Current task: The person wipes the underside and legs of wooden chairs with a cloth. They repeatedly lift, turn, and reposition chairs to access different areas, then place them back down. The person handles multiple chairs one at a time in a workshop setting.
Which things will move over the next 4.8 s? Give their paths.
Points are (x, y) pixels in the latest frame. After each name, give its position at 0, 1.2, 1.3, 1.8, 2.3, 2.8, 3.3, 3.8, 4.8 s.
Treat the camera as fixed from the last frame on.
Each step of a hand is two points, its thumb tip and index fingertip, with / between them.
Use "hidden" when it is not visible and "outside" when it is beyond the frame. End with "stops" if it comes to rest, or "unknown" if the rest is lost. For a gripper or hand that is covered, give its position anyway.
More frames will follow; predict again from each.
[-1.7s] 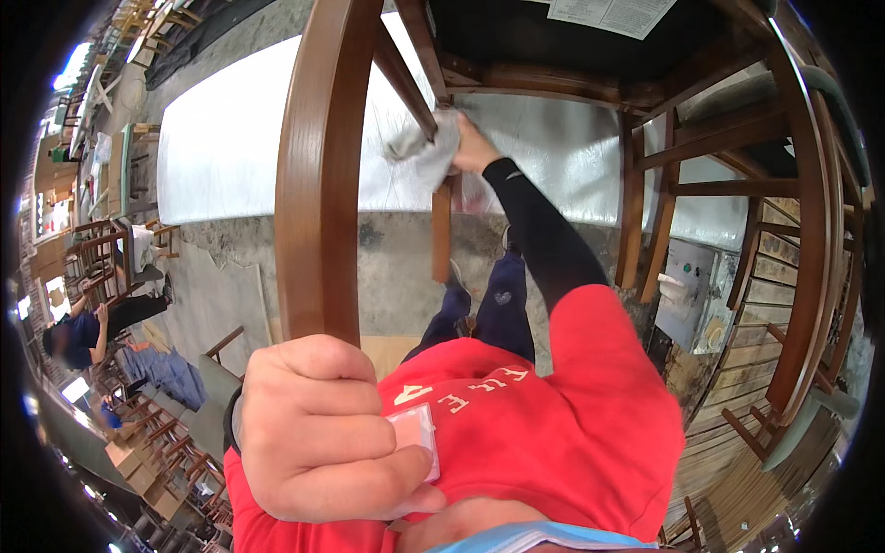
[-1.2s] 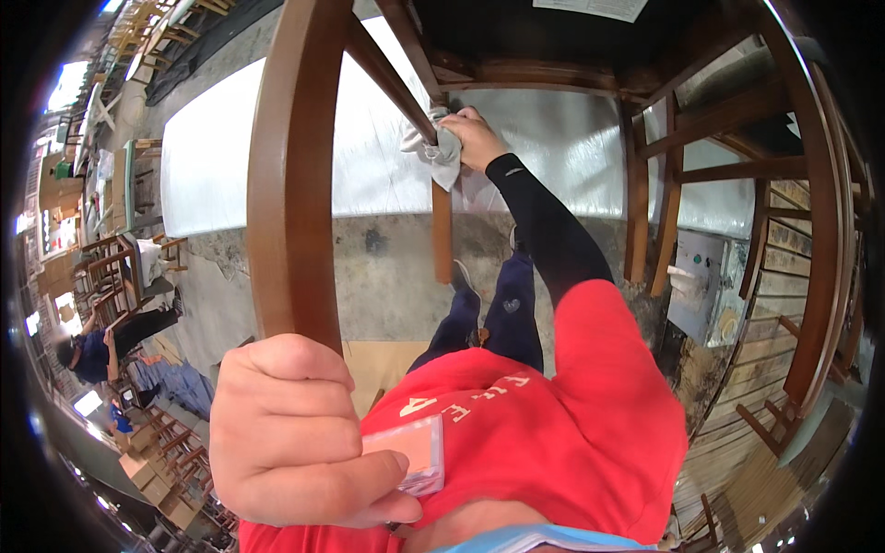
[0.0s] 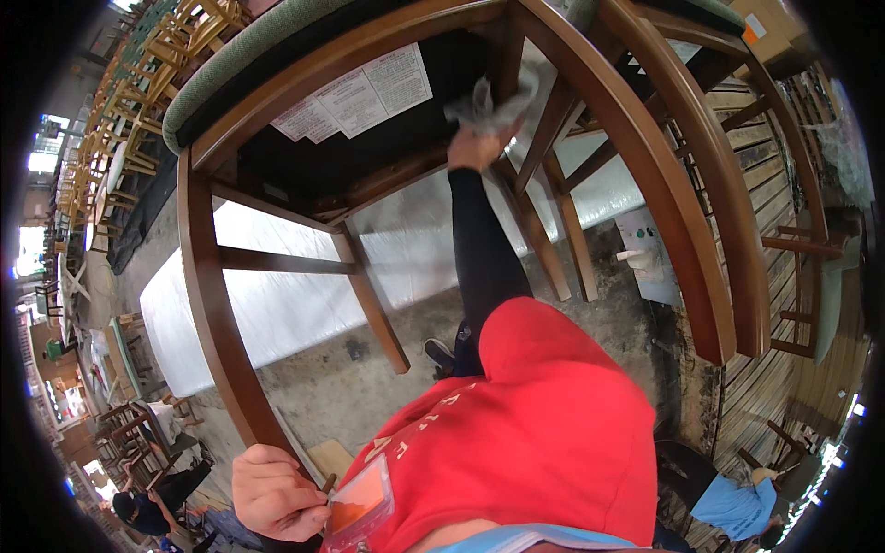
grey wiping cloth: (491, 106) (477, 135) (507, 136) (436, 50) (439, 8) (320, 69) (358, 38) (314, 213) (258, 226)
wooden chair with green upholstery: (373, 138) (376, 146) (390, 127) (366, 139) (358, 137) (321, 142) (288, 174) (291, 185) (305, 183)
left hand: (333, 509)/(315, 499) (326, 502)/(313, 498) (327, 499)/(313, 495) (328, 488)/(312, 485) (332, 490)/(317, 488) (350, 486)/(330, 483) (362, 492)/(339, 487) (356, 506)/(330, 496) (351, 515)/(324, 502)
right hand: (468, 120)/(518, 108) (489, 135)/(477, 128) (496, 126)/(488, 121) (416, 57)/(464, 26) (392, 49)/(441, 5) (290, 110)/(291, 62) (334, 69)/(347, 24) (311, 227)/(296, 216) (263, 204)/(254, 196)

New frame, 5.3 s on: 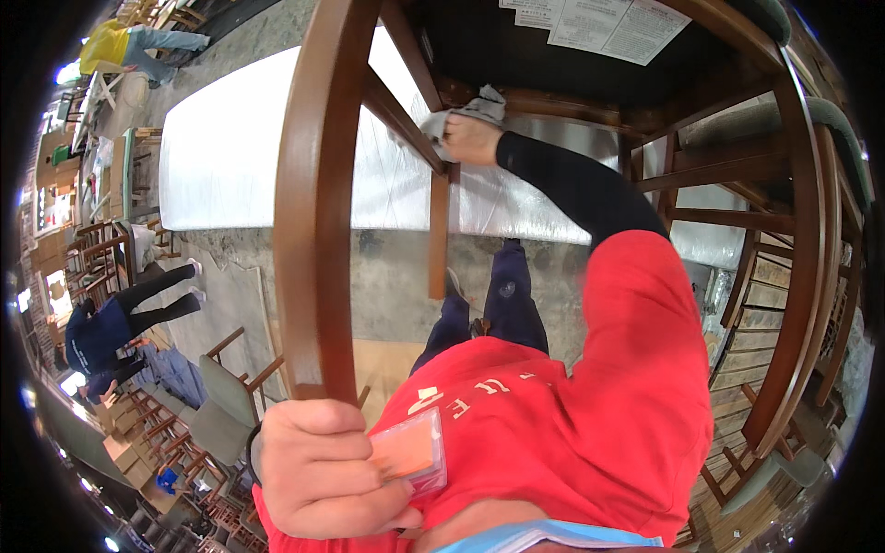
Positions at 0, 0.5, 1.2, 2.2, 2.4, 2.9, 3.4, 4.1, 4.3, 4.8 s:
grey wiping cloth: (463, 118) (467, 117) (453, 103) (609, 124) (515, 123) (609, 121) (613, 120) (620, 143) (591, 107) (453, 91)
wooden chair with green upholstery: (560, 69) (564, 70) (587, 79) (600, 78) (598, 79) (603, 80) (603, 76) (611, 75) (617, 75) (620, 80)
left hand: (419, 511)/(400, 488) (425, 513)/(400, 486) (409, 511)/(391, 481) (391, 514)/(368, 476) (385, 506)/(366, 471) (386, 495)/(362, 467) (396, 493)/(371, 458) (409, 494)/(382, 461) (415, 495)/(387, 464) (409, 500)/(383, 464)
right hand: (458, 149)/(459, 143) (474, 133)/(463, 122) (457, 125)/(447, 112) (598, 135)/(621, 129) (530, 138)/(552, 119) (616, 126)/(598, 115) (646, 122)/(623, 104) (618, 125)/(634, 128) (558, 113)/(607, 102) (436, 111)/(448, 86)

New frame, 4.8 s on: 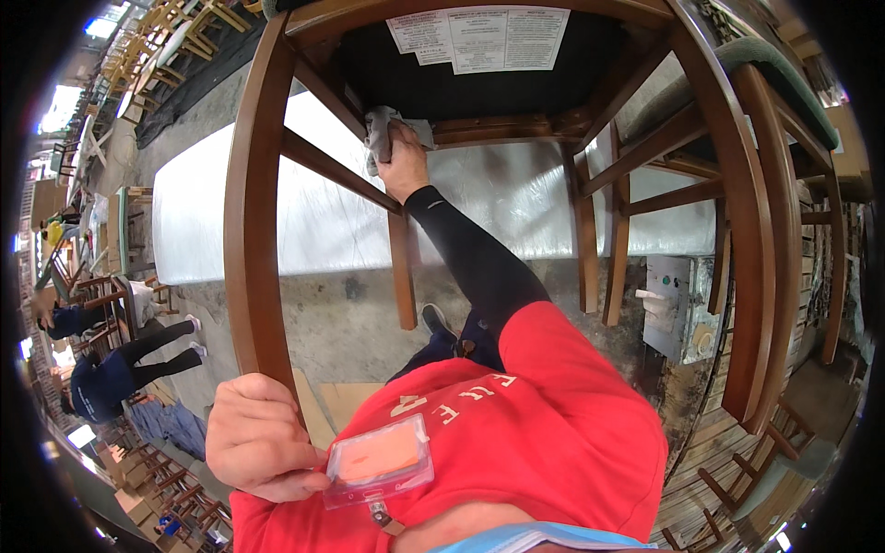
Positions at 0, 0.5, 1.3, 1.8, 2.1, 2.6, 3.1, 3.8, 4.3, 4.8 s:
grey wiping cloth: (390, 133) (398, 144) (403, 136) (396, 117) (359, 61) (357, 61) (382, 69) (370, 57) (361, 39) (448, 44)
wooden chair with green upholstery: (477, 86) (434, 86) (368, 112) (392, 94) (394, 99) (380, 102) (373, 102) (359, 126) (492, 92) (487, 104)
left hand: (332, 487)/(312, 455) (346, 492)/(324, 466) (359, 483)/(324, 458) (352, 476)/(326, 454) (356, 467)/(328, 450) (353, 464)/(329, 450) (351, 455)/(331, 449) (349, 451)/(327, 447) (331, 443)/(314, 437) (317, 433)/(303, 429)
right hand: (377, 154)/(384, 129) (397, 167)/(404, 139) (405, 144)/(405, 121) (375, 115)/(391, 99) (319, 47)/(356, 35) (327, 48)/(359, 38) (360, 43)/(384, 32) (347, 44)/(365, 37) outside (471, 11)/(491, 5)

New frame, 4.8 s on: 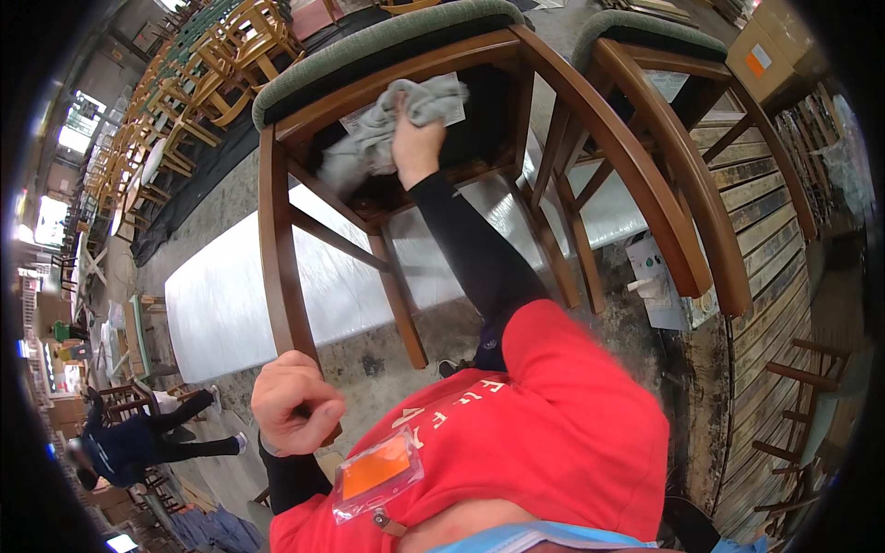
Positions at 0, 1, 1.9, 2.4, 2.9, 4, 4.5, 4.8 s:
grey wiping cloth: (394, 122) (503, 77) (507, 81) (487, 84) (415, 123) (315, 148) (392, 236) (321, 218)
left hand: (345, 401)/(334, 401) (350, 397)/(340, 398) (352, 402)/(341, 402) (354, 405)/(343, 403) (351, 404)/(339, 401) (365, 439)/(349, 422) (365, 434)/(352, 417) (370, 443)/(352, 423)
right hand: (403, 93)/(416, 83) (483, 92)/(506, 75) (486, 88)/(508, 75) (468, 87)/(493, 73) (414, 125)/(434, 98) (323, 151)/(317, 125) (380, 260)/(377, 249) (310, 257)/(323, 214)

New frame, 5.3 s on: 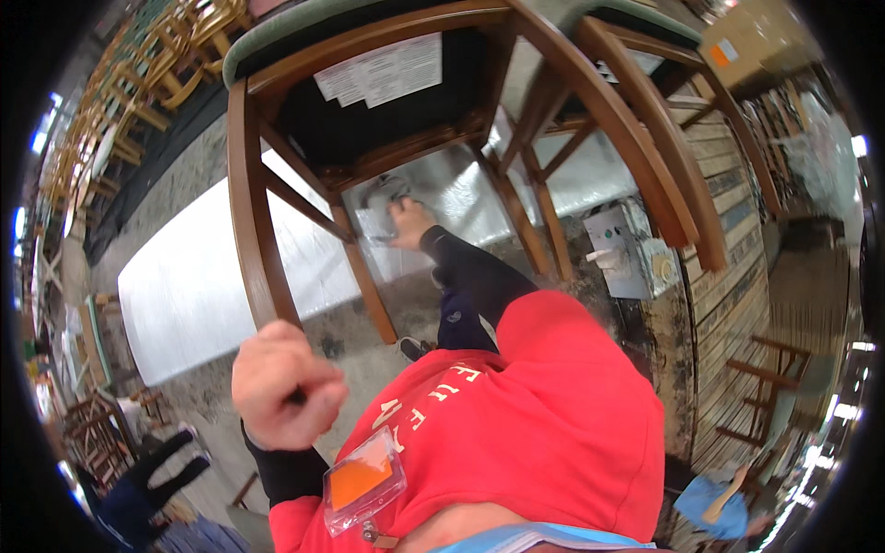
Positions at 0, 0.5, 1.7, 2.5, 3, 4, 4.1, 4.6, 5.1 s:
grey wiping cloth: (383, 207) (404, 205) stops
wooden chair with green upholstery: (615, 90) (615, 90) (654, 100) (714, 117) (583, 98) (770, 147) (776, 146) (768, 162) (768, 162)
left hand: (344, 382)/(329, 380) (328, 319)/(325, 326) (522, 298)/(517, 300) (526, 128)/(515, 143) (515, 100)/(506, 124) (675, 33)/(671, 30) (712, 44)/(708, 39) (752, 101)/(749, 94) (579, 251)/(576, 262)
right hand: (389, 237)/(395, 201) (495, 350)/(505, 342) (650, 166)/(626, 111) (739, 221)/(708, 172) (705, 103)/(682, 100) (787, 162)/(782, 160) (785, 180)/(780, 178) (757, 194)/(752, 193) (696, 229)/(693, 231)

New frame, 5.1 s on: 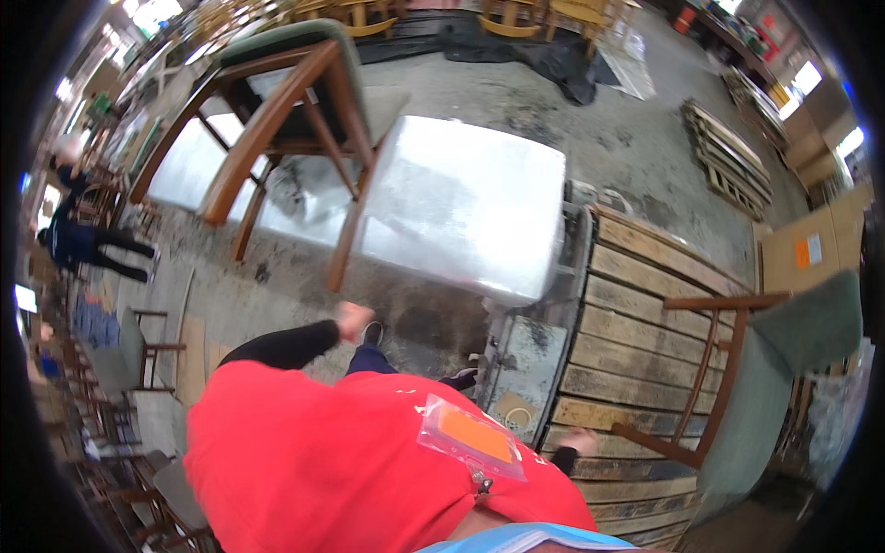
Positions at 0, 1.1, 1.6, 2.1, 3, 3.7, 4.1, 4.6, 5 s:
wooden chair with green upholstery: (290, 118) (357, 121) (485, 141) (454, 145) hidden hidden hidden (337, 205) (337, 205)
wooden chair with green upholstery: hidden (207, 460) (207, 460) (207, 460) (207, 460) (207, 460) (206, 460) (207, 462) (167, 380)
left hand: (371, 316)/(366, 324) (206, 193)/(202, 199) (300, 190)/(296, 194) (294, 186)/(320, 201) (238, 483)/(246, 488) (215, 514)/(221, 520) (190, 502)/(191, 514) (180, 505)/(183, 518) (131, 441)/(134, 443)
right hand: (597, 428)/(591, 427) (405, 115)/(402, 126) (629, 191)/(598, 185) (573, 239)/(559, 235) (291, 316)/(306, 311) (187, 345)/(191, 344) (207, 397)/(223, 397) (188, 410)/(202, 417) (115, 356)/(133, 346)

